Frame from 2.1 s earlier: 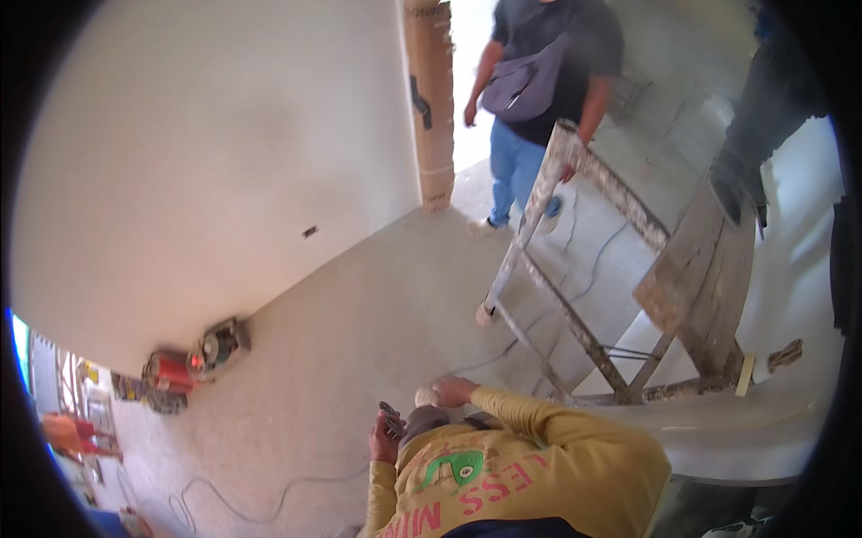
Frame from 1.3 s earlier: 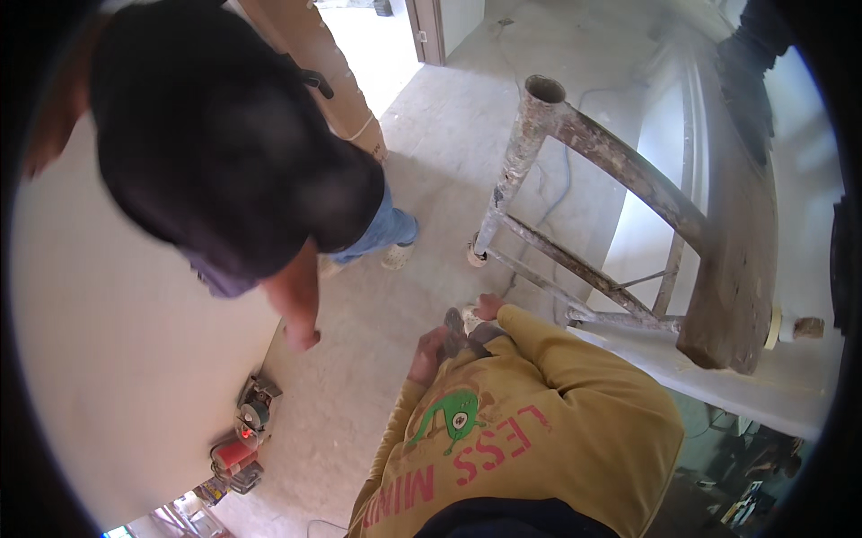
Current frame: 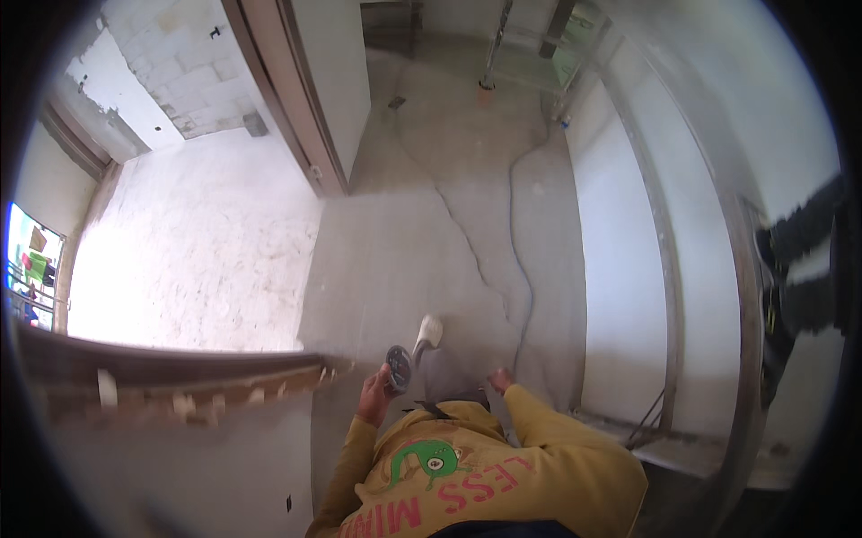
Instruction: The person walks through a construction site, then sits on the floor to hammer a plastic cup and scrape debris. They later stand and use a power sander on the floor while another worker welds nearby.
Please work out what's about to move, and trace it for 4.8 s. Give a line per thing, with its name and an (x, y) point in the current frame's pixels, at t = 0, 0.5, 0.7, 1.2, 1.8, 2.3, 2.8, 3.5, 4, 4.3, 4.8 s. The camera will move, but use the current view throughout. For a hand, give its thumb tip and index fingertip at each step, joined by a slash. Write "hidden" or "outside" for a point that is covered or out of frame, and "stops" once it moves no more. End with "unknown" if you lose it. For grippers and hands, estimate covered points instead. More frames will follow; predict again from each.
round metal grinding disc: (397, 369) (398, 186) (401, 142) (412, 63) (412, 25) outside outside (571, 16) (607, 34) (626, 44) (650, 51)
left hand: (381, 365)/(398, 364) (391, 180)/(403, 194) (399, 138)/(400, 149) (411, 60)/(413, 67) (416, 22)/(413, 29) outside outside (571, 15)/(571, 18) (608, 33)/(606, 35) (626, 43)/(624, 44) (651, 50)/(648, 51)
right hand: (486, 375)/(490, 376) (482, 207)/(486, 212) (486, 202)/(493, 207) (481, 165)/(489, 175) (447, 24)/(450, 26) (479, 43)/(482, 48) (510, 29)/(511, 35) (552, 55)/(549, 59) (619, 77)/(619, 82) (649, 74)/(650, 78) (642, 87)/(642, 92)

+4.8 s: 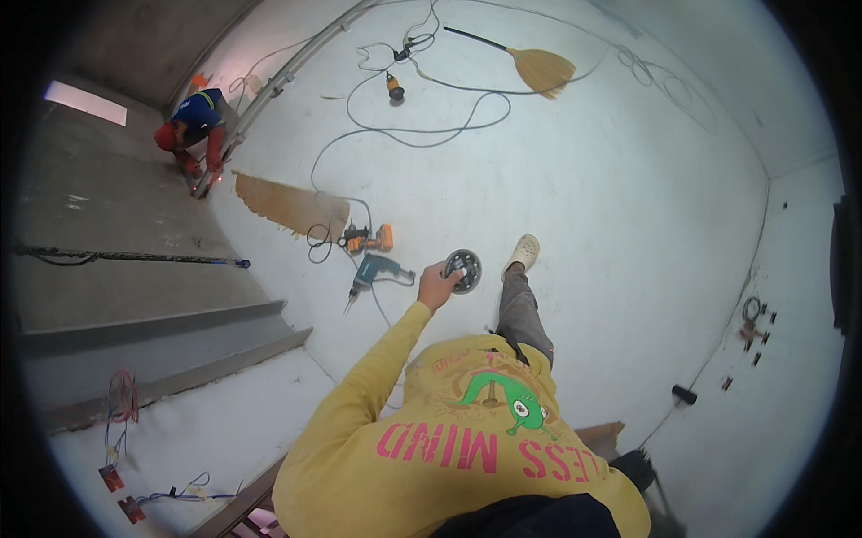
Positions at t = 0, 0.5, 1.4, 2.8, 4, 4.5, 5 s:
round metal grinding disc: (462, 270) (474, 136) (427, 14) (484, 5) outside outside outside
left hand: (461, 271)/(456, 272) (468, 137)/(470, 139) (425, 18)/(427, 22) (390, 50)/(391, 57) (434, 31)/(435, 38) (436, 21)/(441, 30) (443, 23)/(449, 30)
right hand: (530, 398)/(535, 402) (578, 104)/(583, 106) (431, 6)/(436, 11) (484, 3)/(484, 6) outside outside outside

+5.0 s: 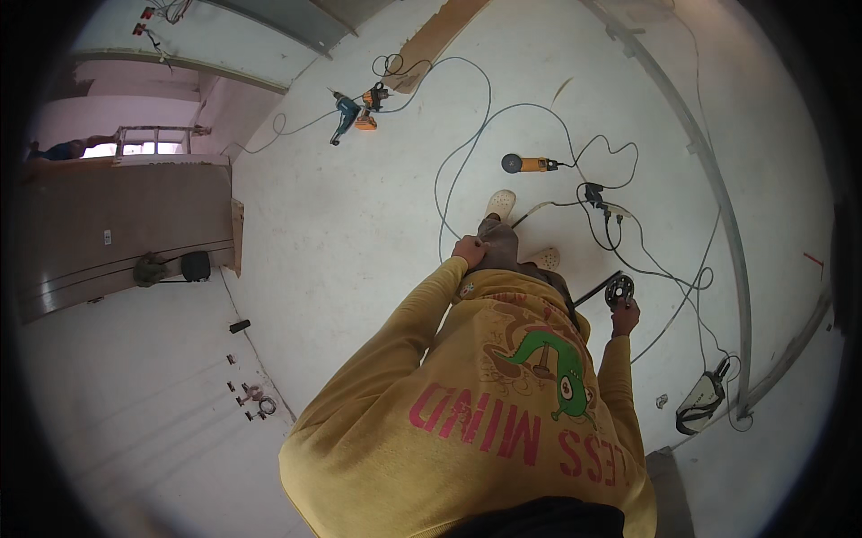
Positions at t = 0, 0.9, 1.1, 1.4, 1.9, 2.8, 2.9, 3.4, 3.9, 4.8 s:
round metal grinding disc: (620, 291) (613, 306) (615, 309) (623, 325) (615, 291) (584, 329) (588, 324) (594, 312) (588, 321) (597, 326)
left hand: (490, 247)/(481, 250) (472, 245)/(471, 246) (461, 270)/(462, 271) (478, 304)/(477, 305) (467, 255)/(469, 257) (469, 233)/(472, 237) (470, 234)/(471, 237) (471, 237)/(469, 240) (474, 231)/(472, 231) (454, 267)/(454, 270)
right hand: (621, 296)/(620, 299) (615, 311)/(612, 312) (619, 317)/(619, 320) (627, 330)/(626, 331) (618, 298)/(618, 299) (586, 333)/(583, 335) (588, 328)/(586, 328) (596, 318)/(596, 317) (590, 327)/(587, 327) (600, 332)/(601, 334)

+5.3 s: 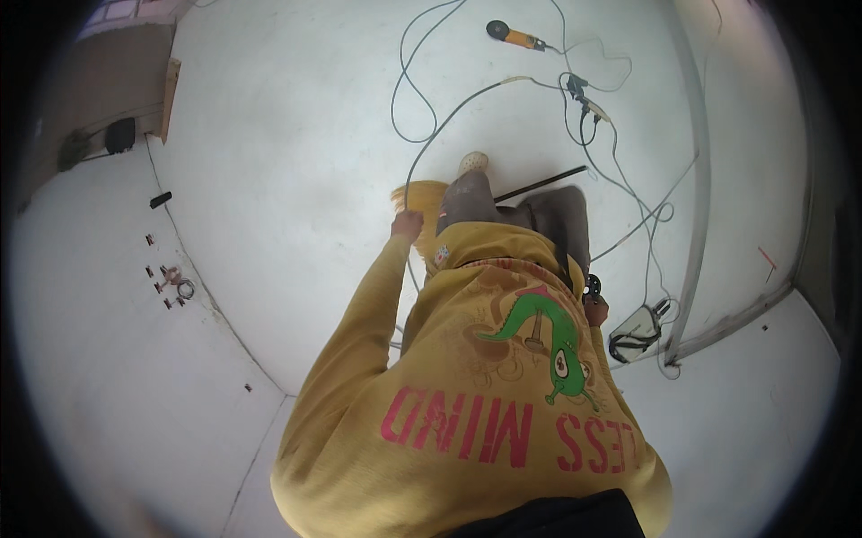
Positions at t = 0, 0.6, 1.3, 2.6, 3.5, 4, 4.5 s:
round metal grinding disc: (593, 288) (658, 276) (634, 298) (613, 257) (636, 182) (640, 160) (602, 138)
left hand: (420, 213)/(419, 217) (466, 265)/(457, 267) (464, 244)/(458, 240) (442, 186)/(439, 187) (472, 127)/(465, 129) (491, 78)/(474, 83) (467, 70)/(461, 70)
right hand: (588, 293)/(588, 294) (655, 272)/(653, 275) (622, 294)/(621, 295) (606, 257)/(605, 259) (625, 189)/(622, 191) (627, 167)/(625, 170) (594, 156)/(589, 159)

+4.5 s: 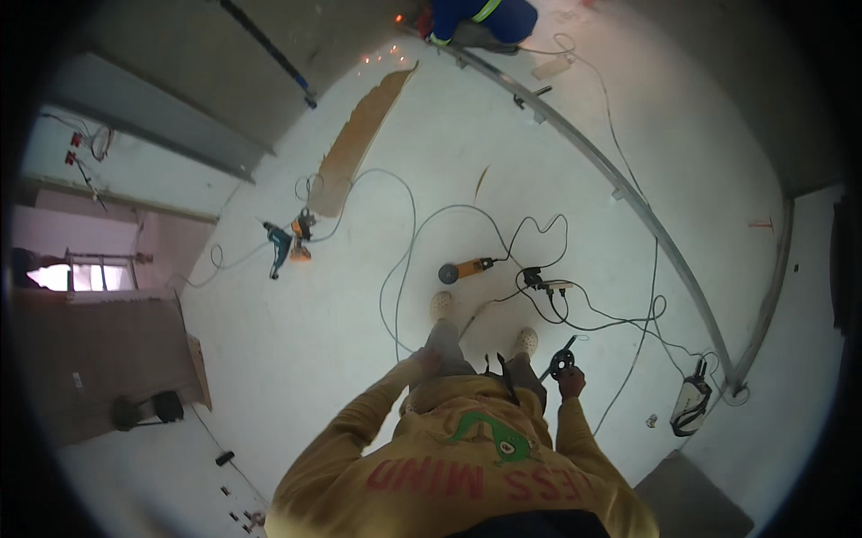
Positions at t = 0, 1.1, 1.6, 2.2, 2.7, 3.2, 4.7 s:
round metal grinding disc: (562, 364) (481, 293) stops
black power plug with cord: (551, 292) (551, 292) (551, 292) (551, 292) (551, 292) (551, 292) (570, 303)
left hand: (442, 365)/(438, 362) (506, 346)/(506, 342) (510, 339)/(510, 333) (431, 323)/(427, 303) (371, 298)/(364, 282) (389, 293)/(388, 275) (549, 283)/(549, 276)
right hand: (566, 367)/(564, 369) (489, 296)/(491, 297) (475, 296)/(477, 296) (479, 310)/(479, 305) (488, 308)/(488, 306) (489, 308)/(489, 305) (568, 308)/(572, 309)

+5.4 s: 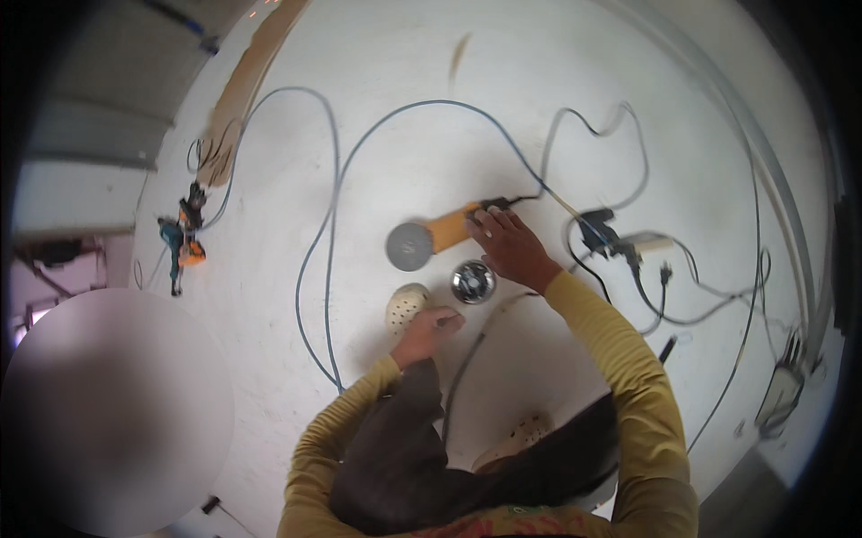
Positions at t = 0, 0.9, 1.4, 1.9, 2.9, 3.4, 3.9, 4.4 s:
orange angle grinder: (447, 230) (358, 224) (453, 211) (466, 226) (435, 261) (400, 265) (402, 262) (411, 263)
left hand: (459, 320)/(460, 321) (362, 232)/(318, 227) (442, 242)/(414, 209) (461, 260)/(433, 220) (434, 288)/(432, 262) (428, 253)/(402, 223) (427, 250)/(402, 222) (425, 253)/(409, 231)
right hand: (487, 249)/(475, 222) (356, 273)/(348, 236) (444, 172)/(443, 162) (475, 186)/(463, 185) (412, 247)/(422, 216) (415, 215)/(426, 202) (421, 209)/(432, 200) (424, 208)/(443, 200)

